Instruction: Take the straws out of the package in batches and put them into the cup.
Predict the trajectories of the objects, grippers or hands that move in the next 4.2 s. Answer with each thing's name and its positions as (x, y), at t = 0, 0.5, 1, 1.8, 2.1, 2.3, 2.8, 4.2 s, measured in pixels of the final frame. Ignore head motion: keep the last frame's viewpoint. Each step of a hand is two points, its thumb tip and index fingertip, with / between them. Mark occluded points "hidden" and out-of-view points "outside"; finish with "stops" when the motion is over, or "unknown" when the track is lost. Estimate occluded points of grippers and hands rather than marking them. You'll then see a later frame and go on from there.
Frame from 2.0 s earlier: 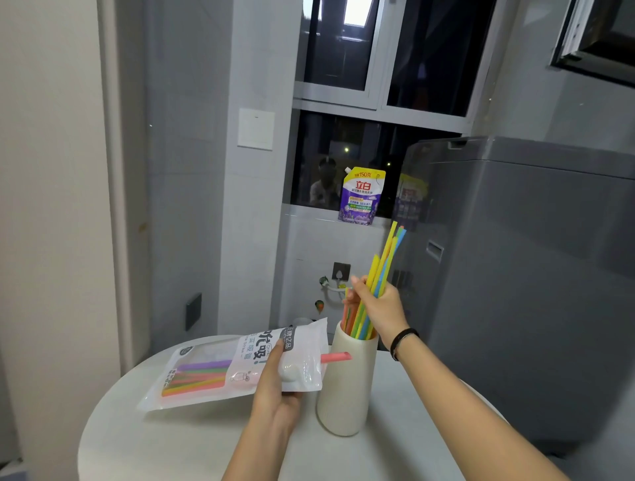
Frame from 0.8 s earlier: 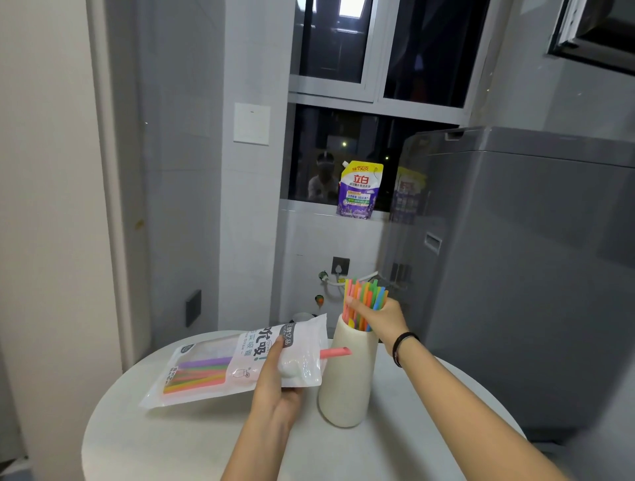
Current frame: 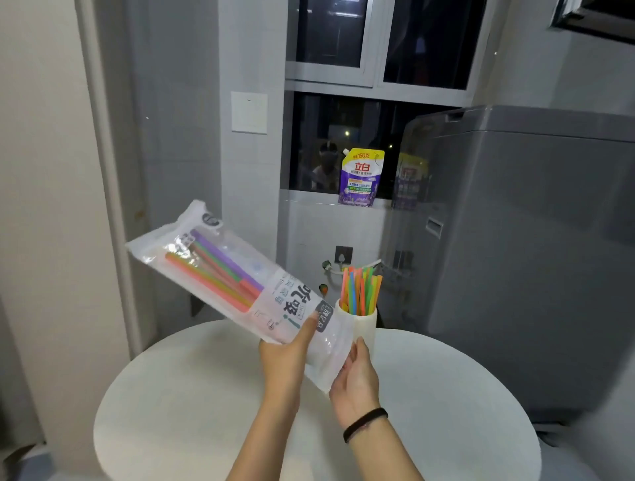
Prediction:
clear plastic straw package: (248, 290) (233, 281) (206, 347) (231, 349) (231, 345) (241, 345) (230, 346) (243, 342)
bunch of purple, pink and yellow straws: hidden (265, 306) (319, 335) (363, 331) (379, 328) (386, 327) (442, 244) (409, 218)
left hand: (316, 316)/(303, 311) (306, 309)/(291, 304) (262, 318)/(261, 321) (289, 328)/(284, 326) (281, 325)/(277, 325) (291, 326)/(286, 326) (277, 323)/(272, 324) (287, 320)/(283, 320)
right hand: (355, 336)/(334, 325) (329, 332)/(314, 330) (359, 309)/(353, 318) (339, 313)/(334, 316) (362, 309)/(351, 318) (341, 312)/(335, 318) (420, 231)/(403, 252) (381, 212)/(377, 234)

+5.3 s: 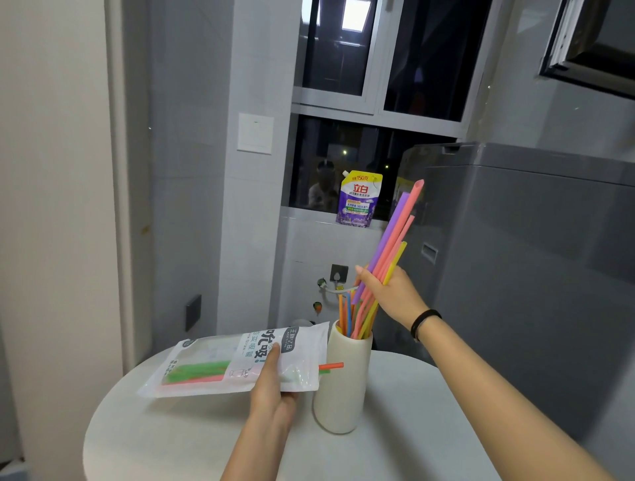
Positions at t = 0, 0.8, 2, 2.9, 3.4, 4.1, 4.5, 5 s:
clear plastic straw package: (240, 362) (239, 362) (239, 362) (231, 363) (226, 363) (275, 299) (195, 307) (199, 371)
bunch of purple, pink and yellow straws: (384, 263) (368, 286) (353, 309) (357, 309) (353, 315) stops
bunch of orange and green straws: hidden hidden hidden hidden hidden (286, 347) (241, 354) (310, 364)
left hand: (285, 341)/(278, 340) (282, 342)/(278, 340) (285, 342)/(279, 341) (278, 343)/(272, 342) (274, 341)/(271, 340) (307, 347)/(294, 341) (263, 334)/(253, 332) (250, 348)/(245, 347)
right hand: (356, 264)/(357, 280) (344, 300)/(341, 294) (335, 297)/(348, 248) (336, 302)/(347, 300) (363, 295)/(369, 288) (309, 375)/(295, 364) (295, 375)/(292, 395) (355, 339)/(352, 341)

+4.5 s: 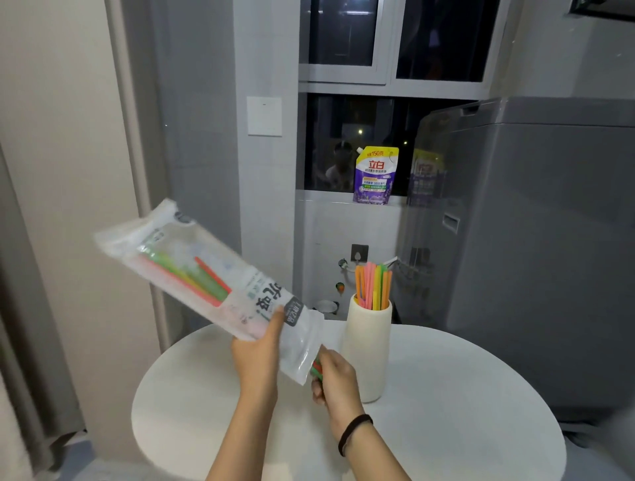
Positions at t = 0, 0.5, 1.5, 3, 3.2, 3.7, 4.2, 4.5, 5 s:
clear plastic straw package: (216, 285) (226, 345) (249, 342) (264, 330) stops
bunch of orange and green straws: (263, 327) (331, 334) (384, 330) (406, 244) (417, 233) (412, 230) (405, 234) (396, 246) (377, 282)
left hand: (282, 307)/(273, 306) (272, 322)/(268, 322) (300, 327)/(290, 326) (310, 314)/(301, 311) stops
right hand: (316, 346)/(314, 364) (373, 309)/(370, 311) (371, 307)/(360, 320) (379, 244)/(379, 270) (390, 227)/(385, 250) (386, 229)/(384, 249) (379, 233)/(379, 255) (368, 251)/(374, 257) (356, 275)/(364, 249)

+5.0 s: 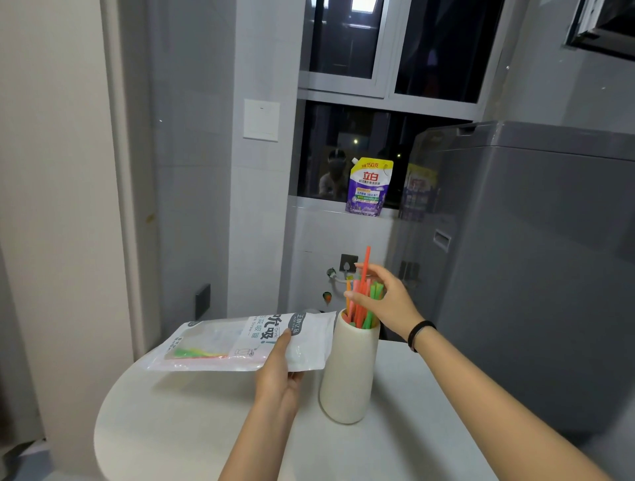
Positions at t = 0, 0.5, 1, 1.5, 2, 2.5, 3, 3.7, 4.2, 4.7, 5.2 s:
clear plastic straw package: (246, 343) (245, 344) (214, 336) (258, 294) (177, 294) (193, 345) (217, 351) (248, 336) stops
bunch of pink, green and yellow straws: hidden hidden hidden (269, 323) (242, 347) (301, 358) (367, 346) (454, 251) (407, 258) (389, 261) (379, 271)
left hand: (295, 329)/(284, 326) (294, 330)/(283, 327) (276, 330)/(267, 326) (287, 340)/(282, 329) (241, 322)/(236, 314) (250, 339)/(242, 334) (269, 343)/(260, 338) (296, 328)/(288, 323) (295, 327)/(286, 322) (297, 330)/(288, 325) (295, 332)/(287, 327)
right hand: (345, 291)/(355, 264) (344, 292)/(352, 272) (341, 322)/(339, 318) (304, 376)/(284, 369) (285, 368)/(285, 379) (317, 342)/(300, 357) (338, 332)/(326, 344) (424, 244)/(412, 269) (381, 253)/(381, 277) (363, 265)/(372, 284) (355, 277)/(359, 277)

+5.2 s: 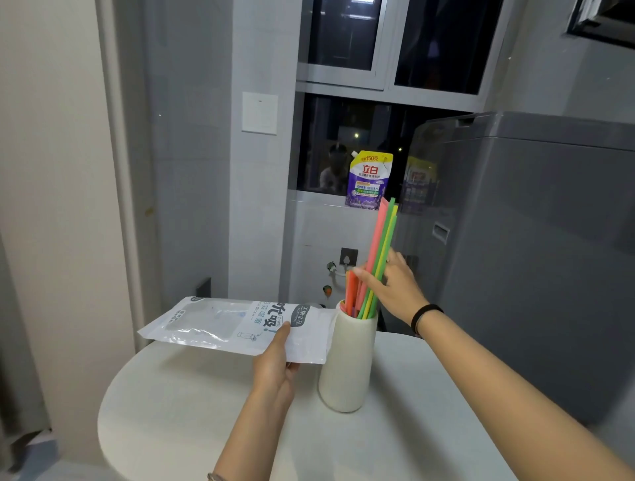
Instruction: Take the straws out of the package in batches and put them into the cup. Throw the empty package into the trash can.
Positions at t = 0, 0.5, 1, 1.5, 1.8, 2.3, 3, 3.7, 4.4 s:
clear plastic straw package: (243, 327) (242, 328) (240, 329) (247, 316) (250, 309) (224, 397) (160, 424) outside outside
bunch of pink, green and yellow straws: (376, 262) (368, 283) (361, 298) (365, 295) (365, 295) (365, 295) (365, 295) hidden hidden
left hand: (293, 323)/(285, 318) (291, 322)/(283, 317) (289, 325)/(281, 320) (274, 312)/(285, 312) (251, 315)/(261, 315) (211, 389)/(204, 319) (145, 386)/(138, 379) outside outside
right hand: (353, 268)/(357, 268) (359, 256)/(358, 243) (341, 294)/(343, 261) (343, 302)/(348, 285) (303, 335)/(305, 308) (248, 392)/(261, 335) (217, 370)/(219, 363) (140, 431)/(144, 413) (114, 467)/(123, 441)

